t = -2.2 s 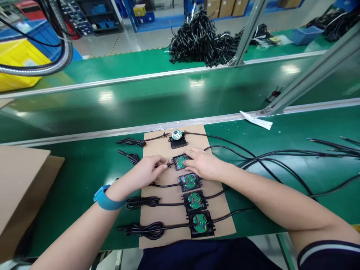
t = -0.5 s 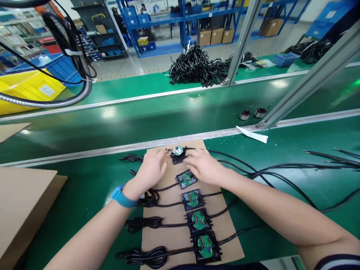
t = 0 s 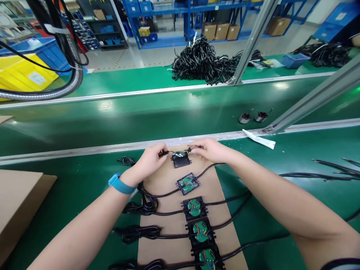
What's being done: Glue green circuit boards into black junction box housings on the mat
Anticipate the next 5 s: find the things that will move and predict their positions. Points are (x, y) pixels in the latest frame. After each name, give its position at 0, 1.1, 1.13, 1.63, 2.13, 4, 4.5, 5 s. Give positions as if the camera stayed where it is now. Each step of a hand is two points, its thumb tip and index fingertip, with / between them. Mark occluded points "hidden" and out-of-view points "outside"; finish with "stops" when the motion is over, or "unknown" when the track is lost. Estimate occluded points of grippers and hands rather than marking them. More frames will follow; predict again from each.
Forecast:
left hand: (167, 155)/(166, 156) (178, 158)/(175, 157) (178, 158)/(175, 157) (178, 158)/(176, 158) (178, 159)/(177, 156) (177, 165)/(174, 164) (170, 160)/(172, 164) (170, 164)/(172, 165)
right hand: (193, 151)/(191, 154) (192, 161)/(192, 163) (192, 161)/(192, 163) (193, 160)/(193, 163) (192, 157)/(192, 161) (184, 171)/(182, 168) (182, 168)/(183, 165) (182, 168)/(181, 161)

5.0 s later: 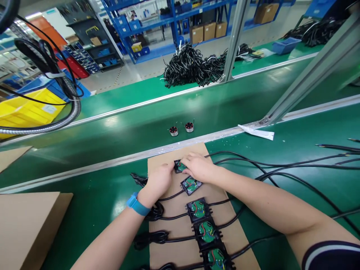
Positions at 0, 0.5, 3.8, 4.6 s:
black junction box with circuit board and cables: (179, 166) (180, 162) (98, 140) (98, 140)
black junction box with circuit board and cables: (206, 232) (206, 232) (206, 232) (201, 243)
left hand: (171, 169)/(174, 169) (172, 171)/(174, 169) (137, 172)/(137, 165) outside
right hand: (183, 172)/(181, 165) (183, 171)/(183, 169) (233, 186)/(232, 181) (280, 233)/(278, 237)

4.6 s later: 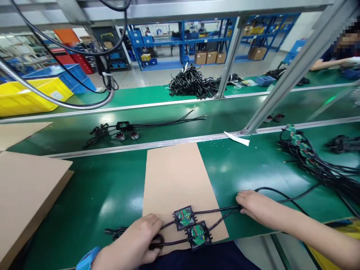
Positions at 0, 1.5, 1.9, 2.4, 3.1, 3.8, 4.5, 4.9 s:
black junction box with circuit board and cables: (199, 235) (153, 135) (153, 135) (153, 135) (144, 141) (146, 144) hidden hidden
right hand: (243, 208)/(242, 210) (231, 137)/(232, 133) (235, 141)/(235, 140) (234, 141)/(239, 140) (138, 141)/(137, 138) (125, 140)/(128, 139) outside/(2, 196) outside

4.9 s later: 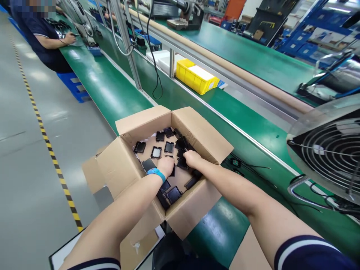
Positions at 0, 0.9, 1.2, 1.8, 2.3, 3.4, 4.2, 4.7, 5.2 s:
handful of black plastic housings: (182, 159) (288, 261) (292, 257) (300, 248) (289, 251) hidden hidden hidden hidden
handful of black plastic housings: (170, 168) (259, 258) outside outside outside hidden hidden hidden hidden
handful of black plastic housings: hidden hidden hidden hidden hidden (158, 172) (153, 144) (156, 148) (155, 141)
handful of black plastic housings: hidden hidden hidden hidden hidden (164, 187) (160, 171) (160, 170) (157, 169)
left hand: (172, 164)/(171, 164) (260, 256)/(256, 258) outside outside outside (161, 181)/(159, 165) (149, 133)/(149, 143) (162, 148)/(154, 144) (160, 145)/(152, 137)
right hand: (183, 162)/(185, 159) (288, 266)/(288, 262) outside/(294, 266) (320, 255)/(309, 248) (288, 253)/(291, 243) (166, 192)/(171, 184) (164, 185)/(164, 177) (167, 182)/(164, 175) (163, 181)/(156, 172)

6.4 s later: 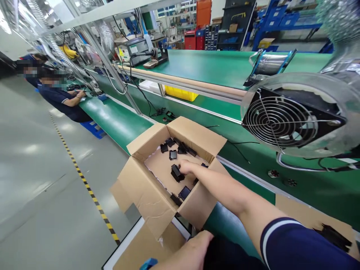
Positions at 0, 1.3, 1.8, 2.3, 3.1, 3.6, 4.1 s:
handful of black plastic housings: hidden (197, 178) (196, 179) (196, 182) (247, 190) (256, 205) (259, 200)
handful of black plastic housings: hidden hidden hidden (189, 190) (176, 170) (246, 222) (244, 227)
left hand: outside/(223, 243) (187, 200)/(186, 189) (192, 193)/(190, 189) (189, 190)/(187, 187) (177, 165)/(176, 166) (246, 222)/(246, 224) (252, 221)/(252, 220)

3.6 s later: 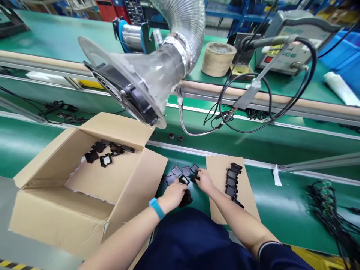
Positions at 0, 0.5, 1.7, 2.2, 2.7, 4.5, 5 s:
handful of black plastic housings: (185, 192) (187, 195) hidden (177, 194) (177, 194) hidden hidden
handful of black plastic housings: hidden hidden (108, 147) (128, 164) (187, 169) hidden hidden
handful of black plastic housings: hidden hidden (98, 156) (96, 158) (103, 159) (106, 181) hidden
left hand: (182, 193)/(184, 194) (190, 188)/(191, 187) (108, 166)/(101, 157) (108, 165)/(102, 157) (111, 169)/(112, 158) (116, 193)/(122, 177) unknown
right hand: (199, 179)/(198, 178) (198, 160)/(200, 165) (113, 159)/(113, 154) (124, 165)/(124, 153) (179, 160)/(176, 153) (107, 163)/(111, 161) (106, 168)/(108, 167)

